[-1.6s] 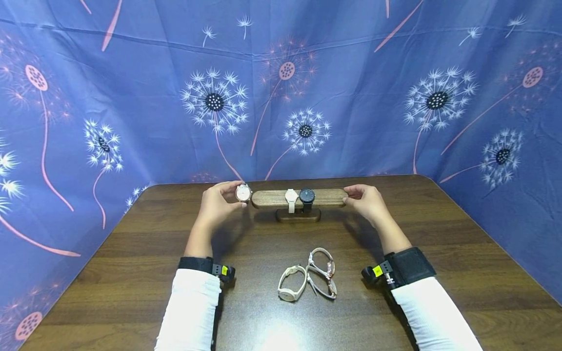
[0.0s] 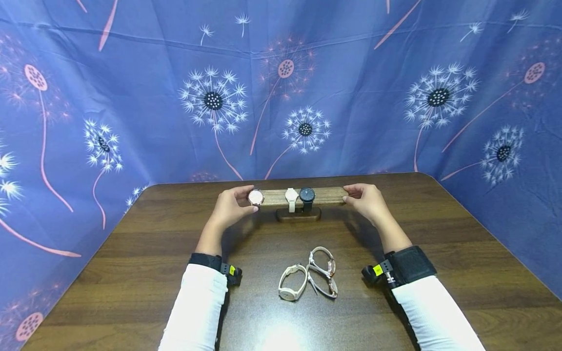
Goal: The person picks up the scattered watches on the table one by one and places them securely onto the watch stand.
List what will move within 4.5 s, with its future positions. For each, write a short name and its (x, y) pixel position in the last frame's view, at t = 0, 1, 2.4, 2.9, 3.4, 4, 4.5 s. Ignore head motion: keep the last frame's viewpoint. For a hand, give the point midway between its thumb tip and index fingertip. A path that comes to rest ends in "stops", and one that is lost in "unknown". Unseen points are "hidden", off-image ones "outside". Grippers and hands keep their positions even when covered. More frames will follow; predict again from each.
large rose-gold watch with dark strap: (256, 198) (262, 196) (274, 197) stops
left hand: (259, 198) (268, 198) (281, 199) stops
right hand: (351, 193) (351, 193) (349, 193) (349, 193) (349, 194) (349, 192) (338, 209)

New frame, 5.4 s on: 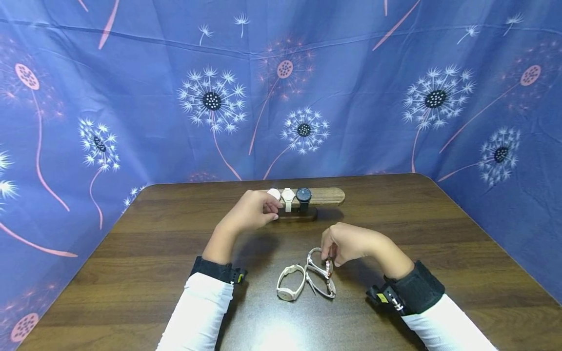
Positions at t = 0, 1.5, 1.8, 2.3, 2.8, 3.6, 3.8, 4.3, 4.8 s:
small rose-gold watch with pale pink strap: (321, 262) (316, 216) (316, 205) (315, 204) (310, 207) (309, 203) (310, 204) (312, 205) (320, 199)
left hand: (284, 213) (292, 212) (300, 207) (317, 207) (320, 211) (317, 205) (318, 205) (319, 205) (309, 200)
right hand: (339, 265) (327, 222) (326, 210) (327, 208) (322, 211) (317, 207) (316, 209) (317, 208) (325, 201)

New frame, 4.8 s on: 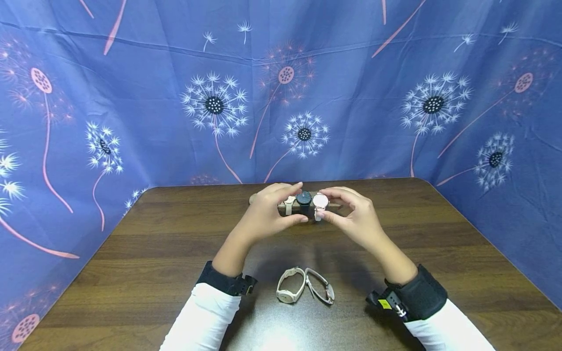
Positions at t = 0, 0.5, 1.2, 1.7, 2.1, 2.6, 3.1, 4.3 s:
small rose-gold watch with pale pink strap: (321, 202) (349, 188) (350, 196) (343, 198) (338, 198) (337, 199) (330, 200) (319, 200)
left hand: (310, 203) (270, 188) (255, 197) stops
right hand: (326, 204) (356, 189) (357, 196) (349, 198) (343, 199) (342, 201) (335, 202) (324, 202)

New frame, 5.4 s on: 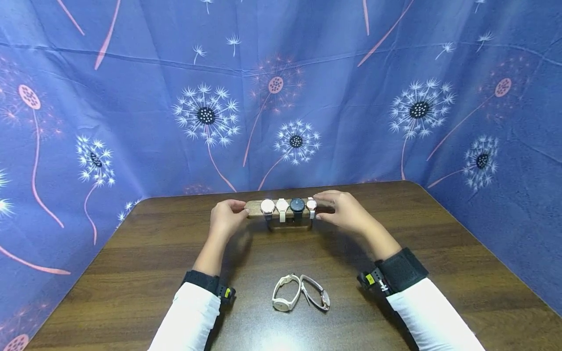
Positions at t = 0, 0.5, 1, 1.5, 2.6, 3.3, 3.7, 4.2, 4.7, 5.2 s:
white-dial watch with white strap: (316, 294) (316, 294) (316, 294) (317, 294) (313, 278) (301, 237) (297, 231) (291, 227) (286, 220) (288, 225)
left hand: (250, 209) (260, 218) (272, 225) (273, 227) (276, 232) (296, 238) (299, 241) (289, 230) (287, 225) (290, 229)
right hand: (321, 207) (321, 227) (312, 260) (310, 283) (315, 262) (311, 221) (311, 217) (306, 216) (304, 219) (300, 225)

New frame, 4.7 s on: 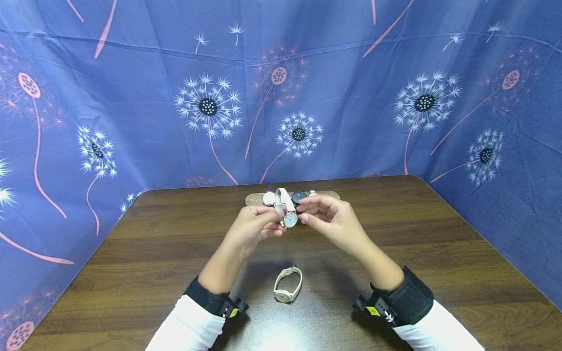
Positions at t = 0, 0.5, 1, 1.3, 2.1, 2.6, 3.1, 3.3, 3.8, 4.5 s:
white-dial watch with white strap: (288, 214) (290, 219) (299, 235) (304, 253) (296, 208) (301, 203) (306, 206) (309, 204) (331, 195) (357, 198)
left hand: (289, 218) (293, 223) (290, 210) (299, 246) (295, 217) (301, 215) (304, 216) (295, 210) (260, 191) (257, 200)
right hand: (307, 213) (302, 219) (308, 229) (310, 246) (317, 199) (307, 207) (309, 208) (316, 204) (338, 195) (363, 198)

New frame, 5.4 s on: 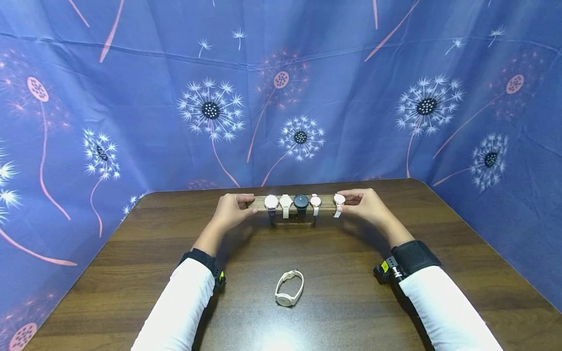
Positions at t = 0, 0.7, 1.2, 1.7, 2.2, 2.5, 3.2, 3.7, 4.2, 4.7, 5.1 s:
left hand: (261, 205) (260, 204) (260, 204) (260, 204) (261, 204) (260, 205) (264, 221) (279, 259) (282, 288) (281, 299) (289, 288)
right hand: (344, 203) (341, 204) (335, 206) (333, 207) (332, 207) (332, 206) (332, 213) (329, 229) (319, 249) stops

